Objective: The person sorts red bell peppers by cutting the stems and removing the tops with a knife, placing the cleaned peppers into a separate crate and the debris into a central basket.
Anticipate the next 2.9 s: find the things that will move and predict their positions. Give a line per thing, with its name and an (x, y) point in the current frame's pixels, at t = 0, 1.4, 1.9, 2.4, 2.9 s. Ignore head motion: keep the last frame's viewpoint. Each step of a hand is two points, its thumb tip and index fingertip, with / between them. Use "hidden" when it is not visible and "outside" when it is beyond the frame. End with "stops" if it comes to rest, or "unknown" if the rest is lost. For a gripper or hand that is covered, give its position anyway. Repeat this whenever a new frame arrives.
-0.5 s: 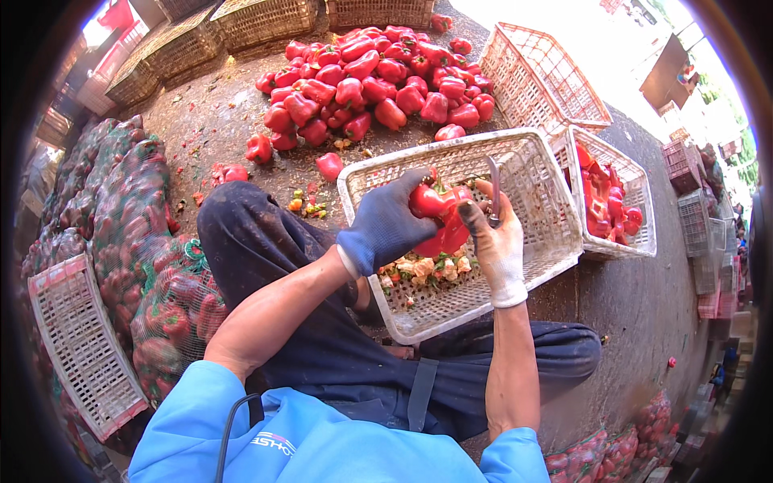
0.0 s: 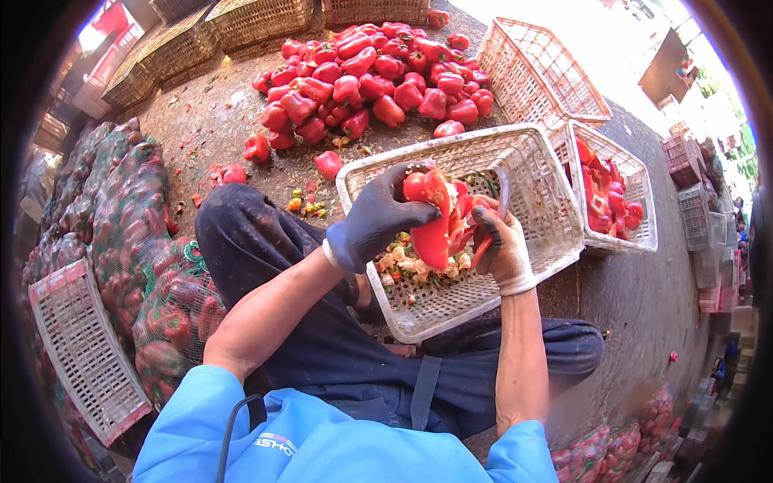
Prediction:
red bell pepper: (435, 217) (435, 210) (451, 229) (448, 227) (451, 232)
curved knife: (501, 203) (489, 242) (478, 210) (481, 202) (487, 202)
left hand: (436, 208)/(432, 174) (442, 217)/(427, 161) (443, 233)/(450, 198) (444, 237)/(446, 187) (442, 235)/(451, 192)
right hand: (478, 209)/(472, 199) (466, 235)/(474, 230) (454, 212)/(453, 215) (451, 220)/(446, 210) (460, 221)/(447, 219)

